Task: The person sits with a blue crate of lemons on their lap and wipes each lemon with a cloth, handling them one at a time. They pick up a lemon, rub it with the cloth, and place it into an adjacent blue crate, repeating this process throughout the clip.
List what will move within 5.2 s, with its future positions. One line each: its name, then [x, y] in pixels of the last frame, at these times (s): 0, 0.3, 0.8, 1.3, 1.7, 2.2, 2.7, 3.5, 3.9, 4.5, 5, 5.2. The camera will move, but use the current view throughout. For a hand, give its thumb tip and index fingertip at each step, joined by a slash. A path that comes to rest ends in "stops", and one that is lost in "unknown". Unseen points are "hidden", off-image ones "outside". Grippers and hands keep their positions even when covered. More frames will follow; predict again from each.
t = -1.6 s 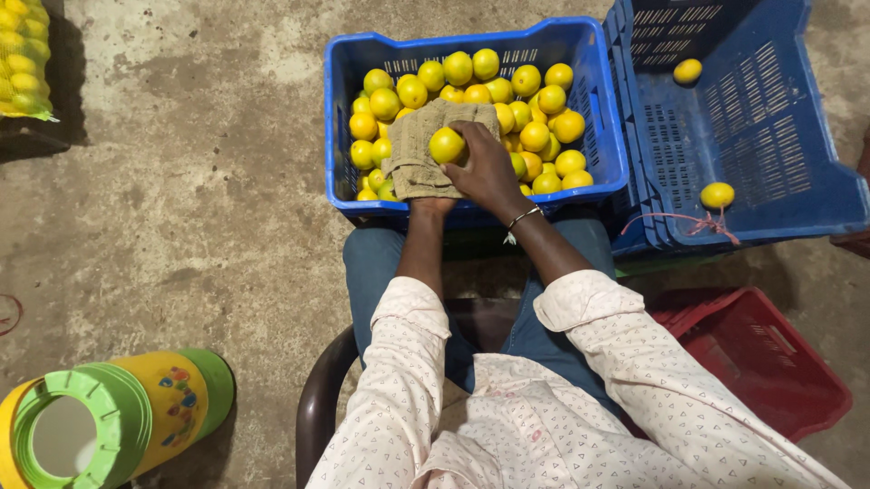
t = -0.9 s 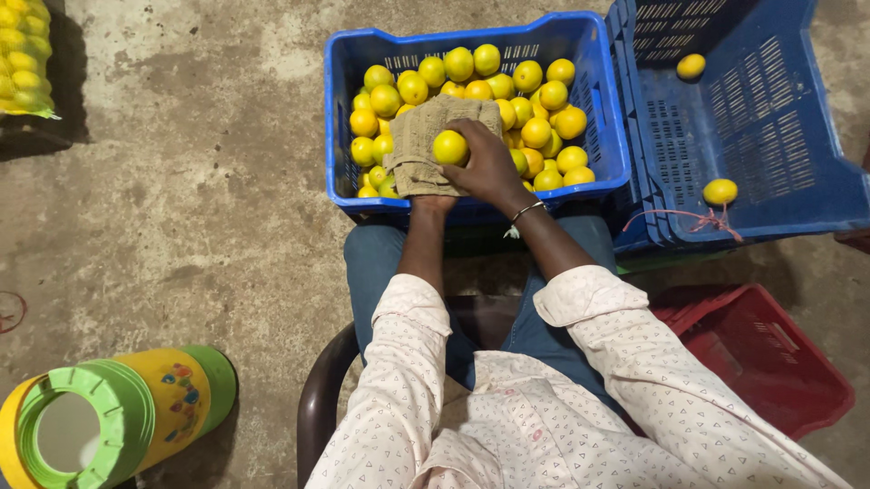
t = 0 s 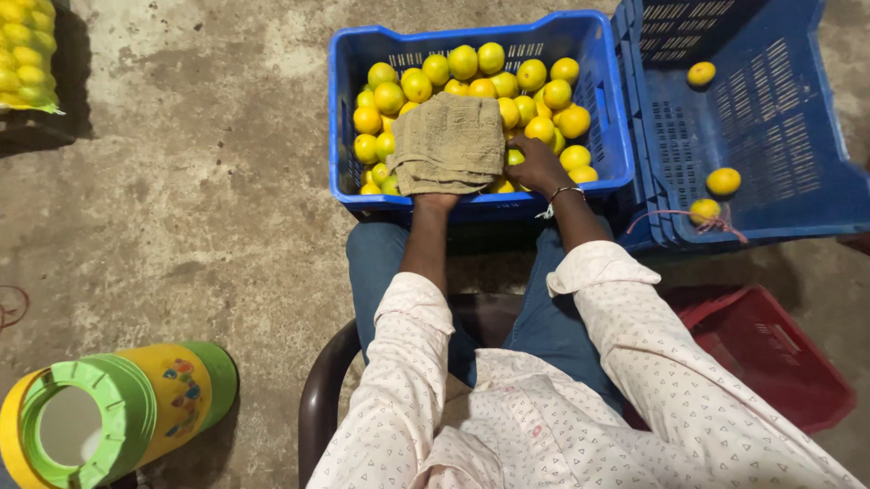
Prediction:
beige cloth: [447, 144] [452, 146] [428, 144] stops
greenish-yellow lemon: [515, 158] [529, 139] [447, 144] [454, 138] [450, 136] [452, 141] [449, 140] [447, 143] [451, 142] [453, 134] [455, 142] [448, 141]
right hand: [504, 169]/[510, 146] [531, 123]/[540, 139] [465, 155]/[468, 123] [448, 159]/[452, 122] [446, 160]/[460, 123] [446, 161]/[457, 124] [446, 161]/[457, 125] [446, 163]/[454, 129] [444, 162]/[450, 126] [446, 159]/[455, 120] [445, 163]/[454, 123] [439, 161]/[452, 122]

